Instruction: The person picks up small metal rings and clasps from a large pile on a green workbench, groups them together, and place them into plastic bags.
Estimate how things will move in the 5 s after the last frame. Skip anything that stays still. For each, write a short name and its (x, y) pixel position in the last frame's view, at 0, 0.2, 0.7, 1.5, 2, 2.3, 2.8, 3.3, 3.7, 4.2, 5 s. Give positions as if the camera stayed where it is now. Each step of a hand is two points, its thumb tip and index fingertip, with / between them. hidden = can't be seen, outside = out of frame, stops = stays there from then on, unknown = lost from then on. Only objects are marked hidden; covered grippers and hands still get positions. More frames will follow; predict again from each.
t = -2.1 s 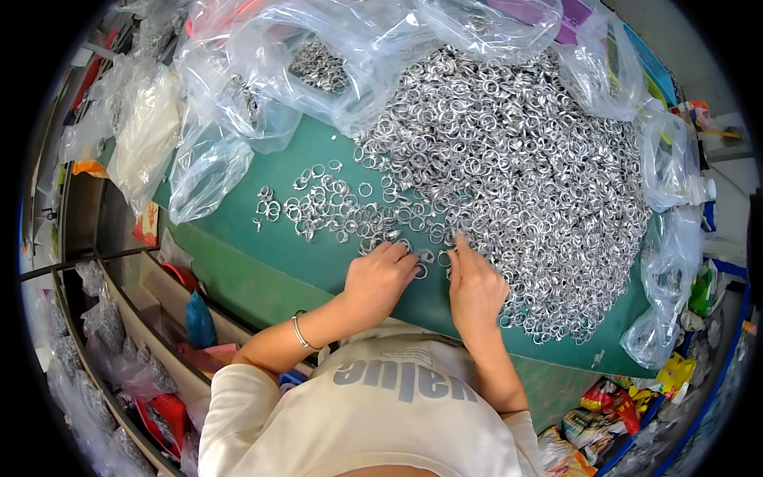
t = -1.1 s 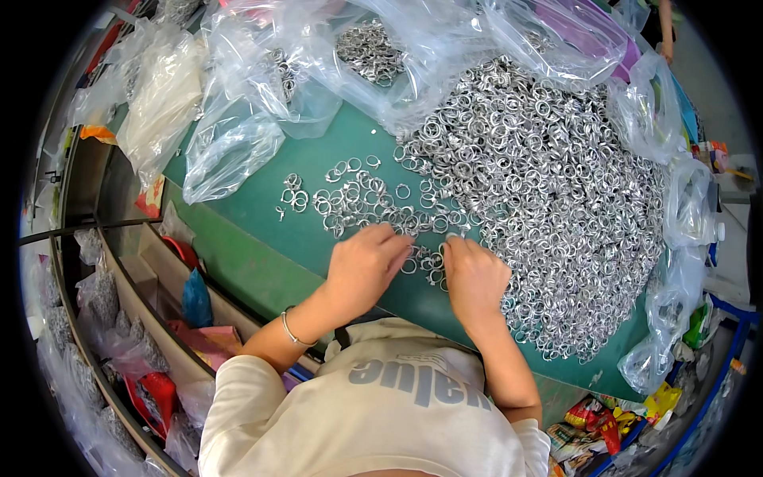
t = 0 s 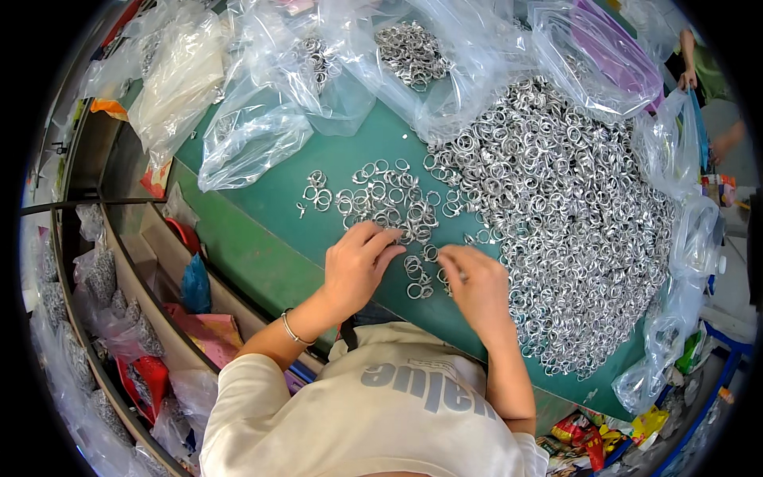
small silver ring clasp: hidden hidden hidden (446, 235) (454, 253) (537, 264) (579, 281) (555, 281) (398, 262) hidden hidden
bunch of silver rings: hidden hidden (391, 190) (379, 222) hidden hidden hidden hidden (335, 225) (311, 250) hidden
bunch of silver rings: hidden hidden hidden (466, 269) (479, 276) (546, 297) (579, 315) (568, 311) (441, 266) hidden hidden
left hand: (398, 249)/(397, 233) (391, 227)/(391, 207) (414, 186)/(413, 177) (400, 221)/(401, 212) (404, 215)/(408, 207) (393, 205)/(396, 199) (400, 204)/(406, 198) (414, 229)/(414, 220) (352, 213)/(349, 205) (324, 237)/(322, 229) (304, 170)/(296, 160)
right hand: (443, 262)/(442, 248) (440, 227)/(442, 209) (442, 210)/(444, 197) (456, 237)/(443, 240) (464, 257)/(463, 252) (540, 275)/(541, 268) (579, 291)/(582, 283) (559, 290)/(559, 285) (408, 263)/(405, 262) (311, 187)/(307, 168) (442, 253)/(443, 245)

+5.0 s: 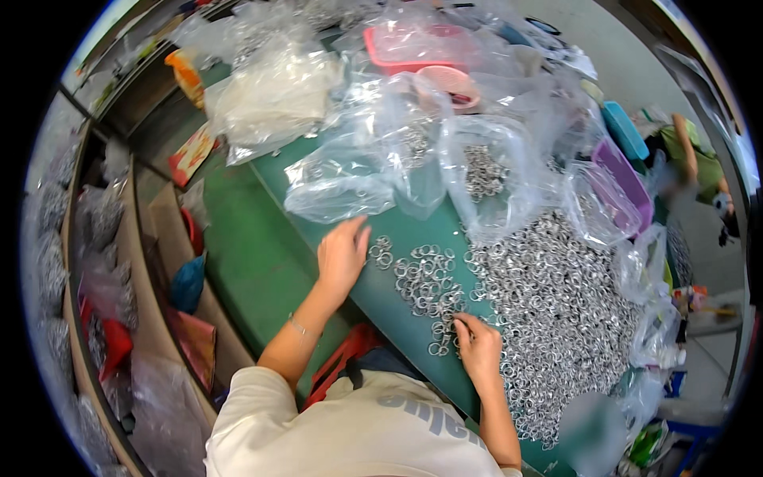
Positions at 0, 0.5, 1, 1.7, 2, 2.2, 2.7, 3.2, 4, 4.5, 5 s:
small silver ring clasp: hidden hidden hidden (554, 367) (580, 397) (579, 400) (571, 395) (567, 394) (566, 383) (563, 374) (555, 339)
bunch of silver rings: hidden hidden hidden (533, 361) (565, 388) (566, 391) (560, 382) (556, 381) (553, 372) (548, 364) (534, 335)
bunch of silver rings: hidden hidden hidden (552, 397) (574, 424) (576, 426) (567, 420) (561, 418) (562, 408) (561, 399) (558, 365)
left hand: (367, 232)/(363, 222) (355, 188)/(345, 192) (345, 183)/(332, 184) (548, 370)/(548, 369) (578, 400)/(577, 401) (577, 401)/(579, 399) (570, 395)/(571, 391) (563, 393)/(566, 392) (565, 383)/(563, 382) (561, 374)/(560, 372) (549, 340)/(551, 336)
right hand: (457, 323)/(458, 318) (450, 331)/(451, 325) (451, 336)/(452, 329) (550, 376)/(556, 364) (576, 403)/(583, 395) (577, 406)/(584, 400) (569, 402)/(574, 397) (564, 398)/(569, 395) (565, 390)/(568, 385) (562, 380)/(565, 376) (556, 347)/(561, 341)

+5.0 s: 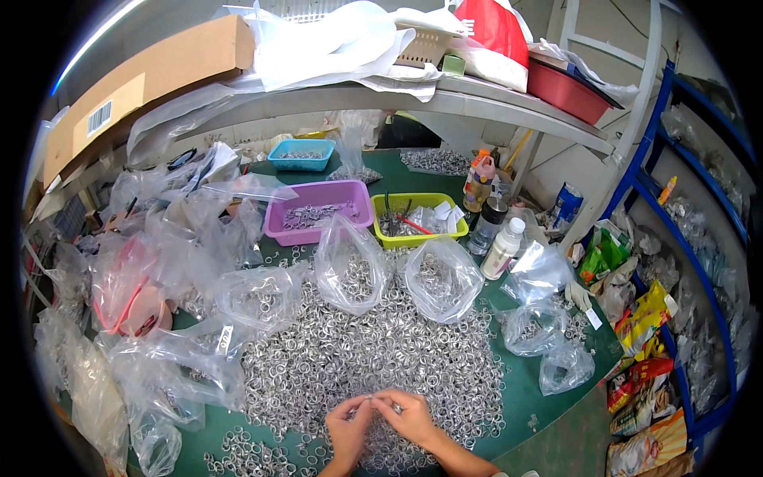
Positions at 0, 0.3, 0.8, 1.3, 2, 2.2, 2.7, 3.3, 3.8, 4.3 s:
small silver ring clasp: (370, 397) (360, 397) (362, 399) (363, 398) (363, 398) (364, 399) (371, 399) (376, 429) (373, 457) (388, 441)
bunch of silver rings: (351, 414) (348, 415) (345, 416) (347, 415) (348, 415) (347, 416) (353, 416) (355, 450) (347, 473) (362, 456)
bunch of silver rings: (397, 408) (386, 406) (387, 407) (388, 408) (388, 407) (389, 408) (397, 411) (406, 437) (407, 469) (420, 450)
left hand: (367, 402)/(367, 396) (357, 402)/(358, 397) (360, 405)/(361, 400) (361, 405)/(362, 399) (361, 405)/(363, 401) (362, 405)/(362, 399) (368, 405)/(368, 398) (366, 442)/(367, 433) (364, 465)/(367, 455) (382, 448)/(382, 440)
right hand: (375, 402)/(375, 393) (364, 401)/(365, 392) (365, 401)/(365, 394) (367, 402)/(367, 394) (368, 402)/(366, 394) (367, 404)/(367, 397) (375, 404)/(376, 400) (381, 431)/(383, 428) (378, 464)/(374, 457) (394, 445)/(390, 439)

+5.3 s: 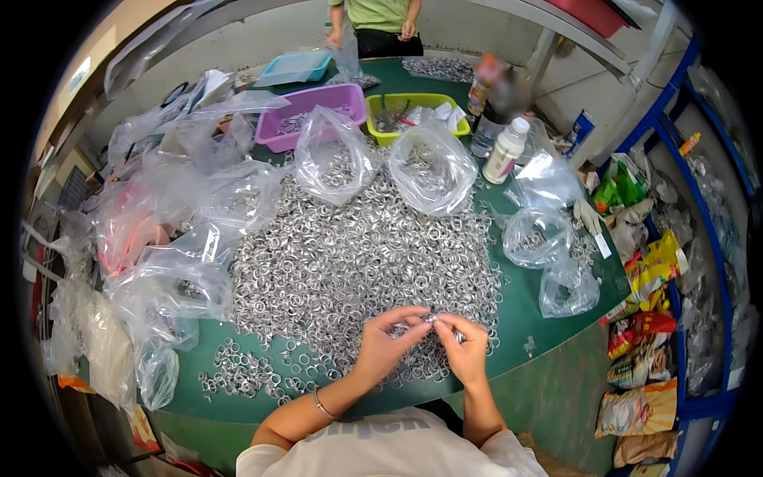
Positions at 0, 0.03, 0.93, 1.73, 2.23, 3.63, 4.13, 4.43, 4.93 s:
small silver ring clasp: (432, 317) (432, 318) (427, 322) (440, 321) (522, 315) (568, 285) hidden hidden hidden
bunch of silver rings: (399, 329) (401, 329) (394, 335) (391, 335) (386, 343) (398, 385) (388, 393) (349, 398) (328, 387)
bunch of silver rings: (459, 336) (457, 337) (455, 337) (465, 339) (507, 340) hidden hidden hidden hidden
left hand: (424, 327)/(426, 313) (425, 328)/(427, 314) (422, 330)/(423, 319) (414, 332)/(418, 321) (409, 338)/(414, 332) (421, 376)/(427, 373) (410, 383)/(415, 381) (370, 388)/(377, 385) (344, 383)/(351, 379)
right hand: (439, 322)/(438, 315) (437, 324)/(436, 315) (430, 325)/(429, 314) (445, 324)/(442, 323) (520, 315)/(511, 313) (569, 287)/(566, 288) (508, 305)/(505, 308) (437, 319)/(427, 321) (403, 339)/(396, 349)

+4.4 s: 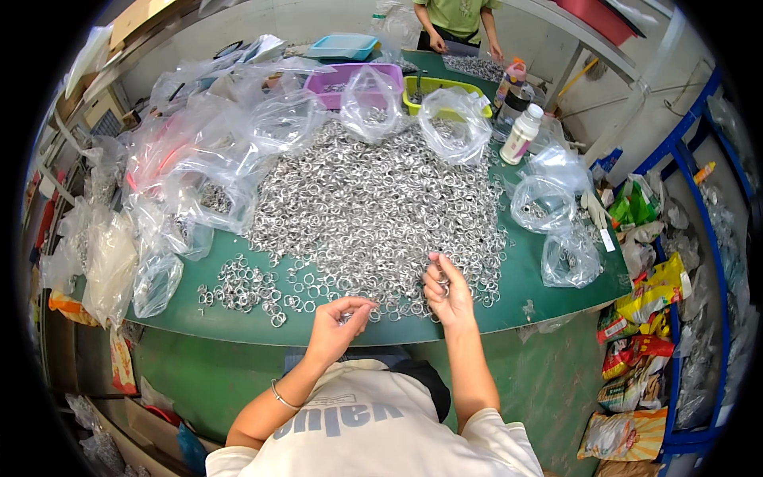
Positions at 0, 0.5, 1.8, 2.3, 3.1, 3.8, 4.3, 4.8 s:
bunch of silver rings: (346, 316) (326, 307) hidden hidden hidden hidden hidden hidden
left hand: (368, 308)/(376, 308) (344, 303)/(351, 302) (324, 268)/(325, 257) (360, 262)/(358, 251) (343, 263)/(345, 256) (342, 264)/(345, 257) (320, 246)/(324, 238) (312, 243)/(312, 236)
right hand: (442, 258)/(433, 258) (408, 269)/(399, 282) (371, 261)/(372, 254) (378, 251)/(379, 241) (358, 263)/(365, 261) (355, 267)/(361, 264) (336, 248)/(343, 245) (323, 241)/(330, 242)

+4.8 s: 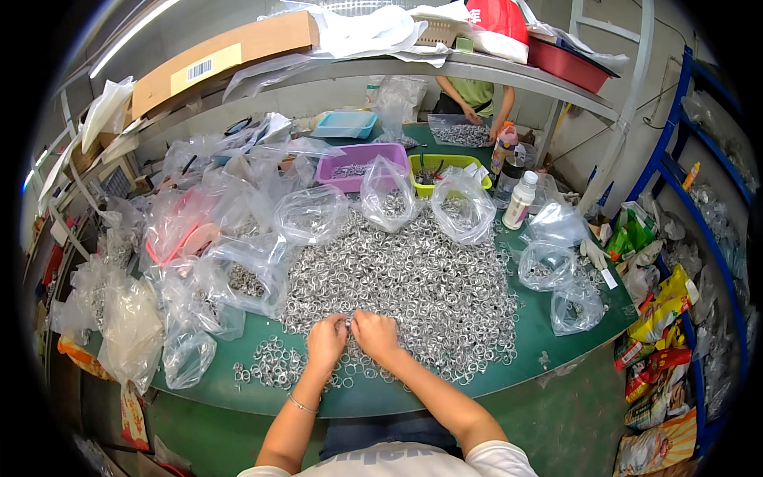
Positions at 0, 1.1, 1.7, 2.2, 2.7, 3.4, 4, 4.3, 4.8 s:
small silver ring: hidden hidden hidden hidden (395, 300) (419, 313) (400, 304) (398, 305) hidden
small silver ring clasp: hidden hidden hidden hidden hidden hidden hidden (377, 303) (372, 324)
left hand: (343, 324)/(342, 318) (345, 329)/(346, 326) (359, 321)/(359, 315) (366, 321)/(366, 314) (352, 329)/(350, 330) (370, 332)/(369, 323) (368, 332)/(366, 325) (365, 331)/(364, 319) (376, 333)/(373, 319)
right hand: (353, 322)/(359, 322) (355, 342)/(360, 335) (386, 310)/(388, 299) (388, 317)/(389, 307) (391, 307)/(392, 299) (411, 302)/(407, 304) (385, 303)/(383, 301) (382, 304)/(383, 304) (377, 320)/(374, 322)

